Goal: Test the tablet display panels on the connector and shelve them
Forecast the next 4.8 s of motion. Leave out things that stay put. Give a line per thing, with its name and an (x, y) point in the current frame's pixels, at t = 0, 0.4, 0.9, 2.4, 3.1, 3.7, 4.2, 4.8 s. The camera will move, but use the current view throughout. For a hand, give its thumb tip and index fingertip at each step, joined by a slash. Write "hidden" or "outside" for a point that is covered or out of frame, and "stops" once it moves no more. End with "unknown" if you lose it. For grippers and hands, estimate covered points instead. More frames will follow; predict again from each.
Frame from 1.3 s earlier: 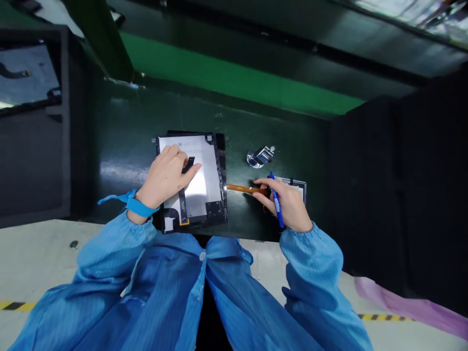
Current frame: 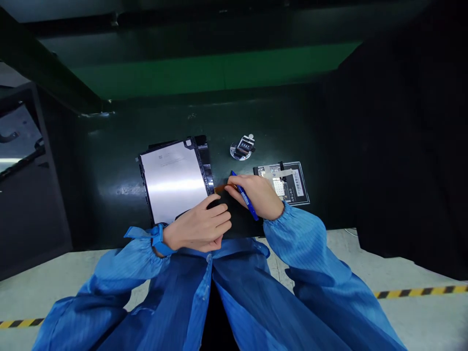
blue pen: (244, 196) (277, 197) (245, 206) (246, 208) stops
orange flex connector cable: (222, 189) (237, 187) (214, 199) stops
left hand: (221, 229)/(220, 230) (217, 222)/(224, 200) (169, 187)/(169, 170) (208, 202)/(210, 198) stops
right hand: (225, 186)/(228, 190) (240, 186)/(240, 189) (214, 196)/(214, 199) (208, 196)/(212, 202) stops

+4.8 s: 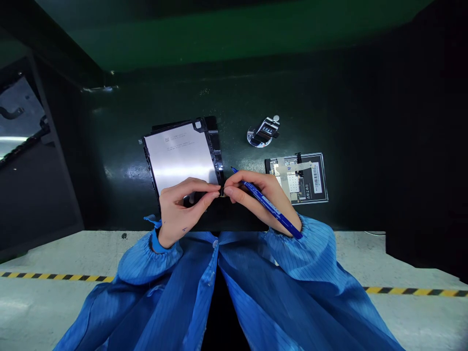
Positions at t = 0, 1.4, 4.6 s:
tablet display panel with silver back: (181, 166) (181, 166) (197, 182)
blue pen: (268, 205) (265, 203) (236, 225)
left hand: (218, 193)/(222, 188) (219, 191)/(221, 188) (152, 196)/(171, 200)
right hand: (221, 188)/(224, 194) (219, 186)/(222, 191) (219, 200)/(218, 178)

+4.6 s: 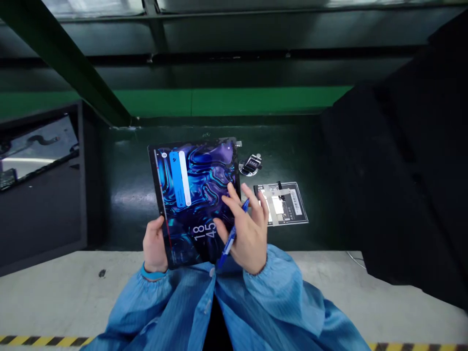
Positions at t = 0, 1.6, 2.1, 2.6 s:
tablet display panel with silver back: (199, 202) (214, 210) (214, 212) (220, 213)
blue pen: (233, 235) hidden hidden (276, 212)
left hand: (160, 211)/(175, 217) (168, 229)/(170, 232) (170, 229)/(172, 229) (194, 222)/(195, 223)

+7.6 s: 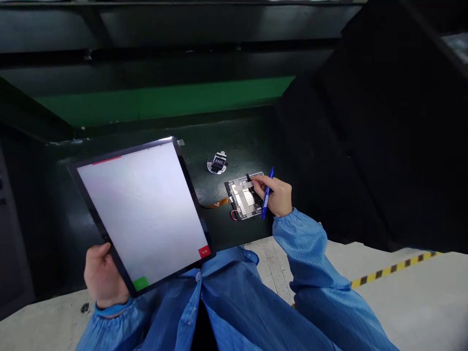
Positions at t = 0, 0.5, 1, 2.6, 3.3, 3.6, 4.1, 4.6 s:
tablet display panel with silver back: hidden (135, 205) (165, 264) (163, 208) (19, 78) (118, 72) (115, 89) (115, 89)
tablet display panel with silver back: hidden hidden (164, 211) (164, 211) (164, 211) (164, 211) (166, 209) (91, 244)
blue pen: (268, 192) (236, 221) (223, 189) (234, 187) (224, 198) (216, 209) (247, 208) (255, 203)
orange flex connector cable: (219, 204) (213, 201) (206, 197) (209, 202) (197, 212) (197, 211) (221, 201) (238, 194)
right hand: (253, 180)/(249, 180) (210, 216)/(205, 198) (196, 191)/(187, 180) (210, 181)/(213, 173) (208, 193)/(205, 184) (205, 208)/(200, 194) (222, 207)/(220, 196) (228, 196)/(231, 193)

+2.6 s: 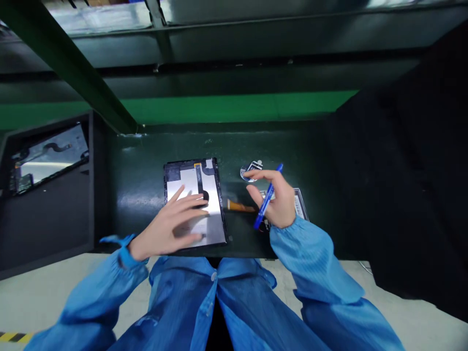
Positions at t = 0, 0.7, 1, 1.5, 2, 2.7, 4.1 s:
tablet display panel with silver back: (195, 203) (124, 88) (181, 83) (175, 96) stops
tablet display panel with silver back: (196, 205) (196, 205) (196, 205) (196, 204) (137, 219) (202, 194) (202, 194)
blue pen: (268, 197) (254, 207) (243, 215) (280, 222) (290, 218) (260, 222) (257, 226)
orange flex connector cable: (240, 207) (227, 213) (225, 213) (253, 208) (274, 204) (234, 209) (230, 211)
left hand: (204, 235)/(211, 213) (102, 76)/(111, 77) (213, 89)/(205, 84) (215, 233)/(207, 194) (155, 251)/(147, 224) (191, 211)/(194, 217) (226, 200)/(222, 213)
right hand: (244, 186)/(249, 180) (239, 198)/(238, 188) (232, 212)/(230, 198) (252, 214)/(252, 203) (262, 205)/(265, 203) (235, 208)/(233, 209) (229, 210)/(230, 215)

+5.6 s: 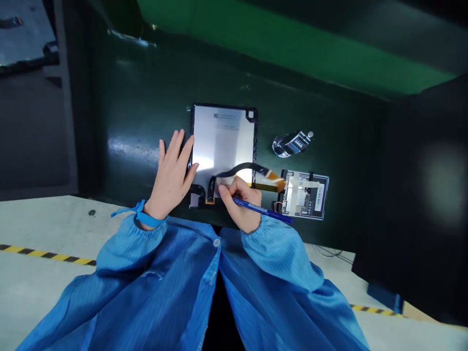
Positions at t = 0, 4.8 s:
tablet display panel with silver back: (223, 156) (237, 184)
left hand: (202, 164)/(198, 136) (194, 200)/(202, 193)

